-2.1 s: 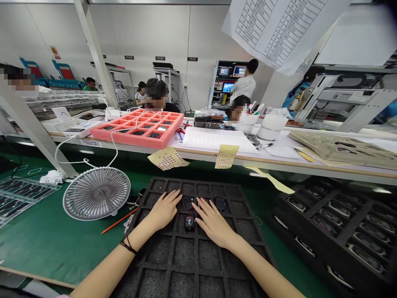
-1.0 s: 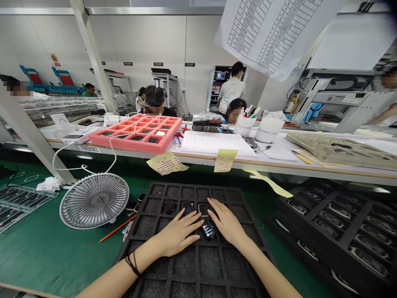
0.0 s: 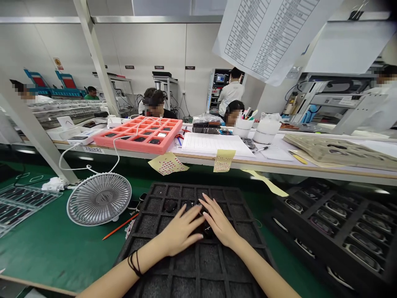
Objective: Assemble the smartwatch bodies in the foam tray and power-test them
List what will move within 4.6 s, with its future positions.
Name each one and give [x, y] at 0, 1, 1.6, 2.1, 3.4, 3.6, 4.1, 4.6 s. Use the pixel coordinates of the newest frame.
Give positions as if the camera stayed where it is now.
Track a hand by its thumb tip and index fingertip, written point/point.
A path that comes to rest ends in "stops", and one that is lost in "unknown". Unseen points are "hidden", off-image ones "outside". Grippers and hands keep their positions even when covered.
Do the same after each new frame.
mostly empty black foam tray: [196, 247] [191, 228] [189, 186] [189, 182] stops
white pen: [262, 149] [262, 149] [262, 149] hidden [288, 141] stops
left hand: [201, 237]/[207, 217] [191, 269]/[197, 265] [188, 195]/[191, 188] [217, 239]/[225, 228] [217, 235]/[224, 226] stops
right hand: [205, 214]/[198, 199] [221, 207]/[216, 189] [226, 218]/[221, 198] [255, 158]/[252, 155] [269, 137]/[274, 145] [274, 139]/[276, 146] stops

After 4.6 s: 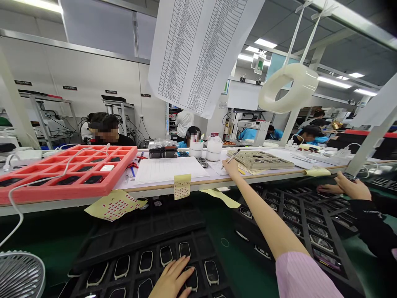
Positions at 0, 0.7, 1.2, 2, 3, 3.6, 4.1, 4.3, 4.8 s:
mostly empty black foam tray: [143, 231] [143, 231] [143, 231] [143, 231] [143, 231] [143, 231] [144, 219] [146, 226] [145, 229]
white pen: [231, 159] [232, 159] [231, 158] [232, 158] [215, 168] [212, 170] stops
left hand: [189, 288]/[197, 269] [188, 288]/[197, 269] [187, 288]/[196, 270] [187, 287]/[197, 269] [189, 292]/[196, 272] [150, 249]/[154, 250] [122, 240]/[132, 226] [114, 249]/[124, 242] [140, 241]/[144, 239]
right hand: [223, 162]/[225, 166] [223, 162]/[225, 166] [223, 162]/[226, 166] [223, 161]/[226, 166] [218, 168]/[212, 165] [216, 169]/[213, 169] stops

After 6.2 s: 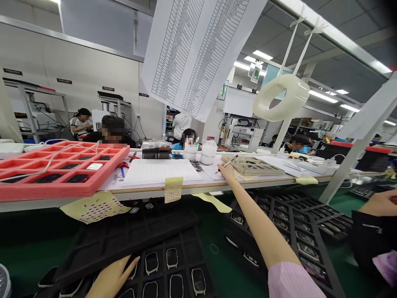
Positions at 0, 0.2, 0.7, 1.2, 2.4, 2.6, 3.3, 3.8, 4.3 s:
mostly empty black foam tray: [129, 238] [129, 238] [125, 243] [121, 245] hidden hidden hidden hidden hidden
white pen: [227, 164] [227, 164] [226, 164] [227, 164] [219, 168] [217, 169] [208, 175] stops
left hand: [135, 258]/[136, 257] [136, 259]/[137, 258] [133, 266]/[134, 262] [133, 262]/[137, 251] [138, 259]/[141, 241] [137, 258]/[141, 241] [136, 259]/[140, 242] [137, 260]/[140, 244] outside
right hand: [217, 165]/[220, 170] [217, 166]/[220, 170] [217, 166]/[220, 170] [218, 166]/[221, 170] [213, 167]/[213, 167] [216, 168]/[212, 163] [218, 201]/[218, 187] [202, 202]/[199, 190] [148, 287]/[136, 268]

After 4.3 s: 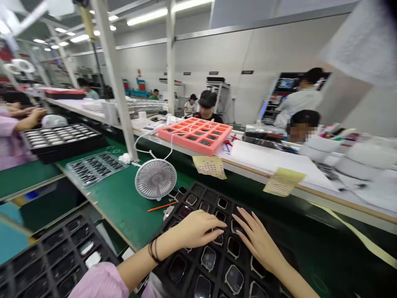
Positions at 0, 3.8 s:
black foam tray of dark-screen smartwatches: [212, 244] [230, 235]
left hand: [220, 231]/[226, 226] [234, 297]/[236, 269]
right hand: [237, 233]/[231, 214] [270, 214]/[261, 208]

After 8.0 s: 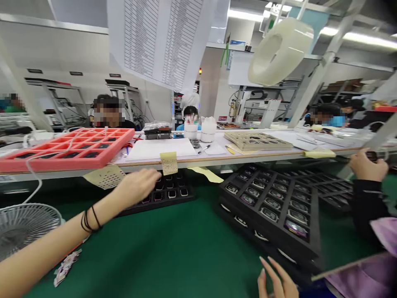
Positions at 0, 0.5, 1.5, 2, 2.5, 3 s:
black foam tray of green-labeled smartwatches: [267, 228] [267, 228] [263, 219] [260, 218] [249, 229] [199, 262]
stack of black foam trays with smartwatches: [272, 200] [272, 200] [271, 192] [272, 192] [272, 191] [266, 195]
left hand: [154, 181]/[157, 179] [238, 243]/[247, 237] [249, 233]/[253, 233] [248, 232]/[254, 233] [231, 255]/[238, 254] [144, 273]/[156, 278]

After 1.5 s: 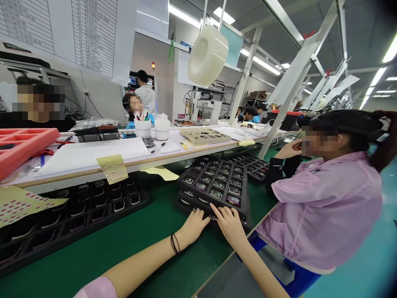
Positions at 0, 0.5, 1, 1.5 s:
black foam tray of green-labeled smartwatches: [211, 207] [209, 207] [199, 222] [146, 283]
left hand: [204, 222]/[207, 221] [204, 222]/[208, 220] [190, 250]/[196, 246] outside
right hand: [224, 218]/[212, 205] [219, 208]/[212, 196] [223, 191]/[220, 179] [217, 203]/[215, 193]

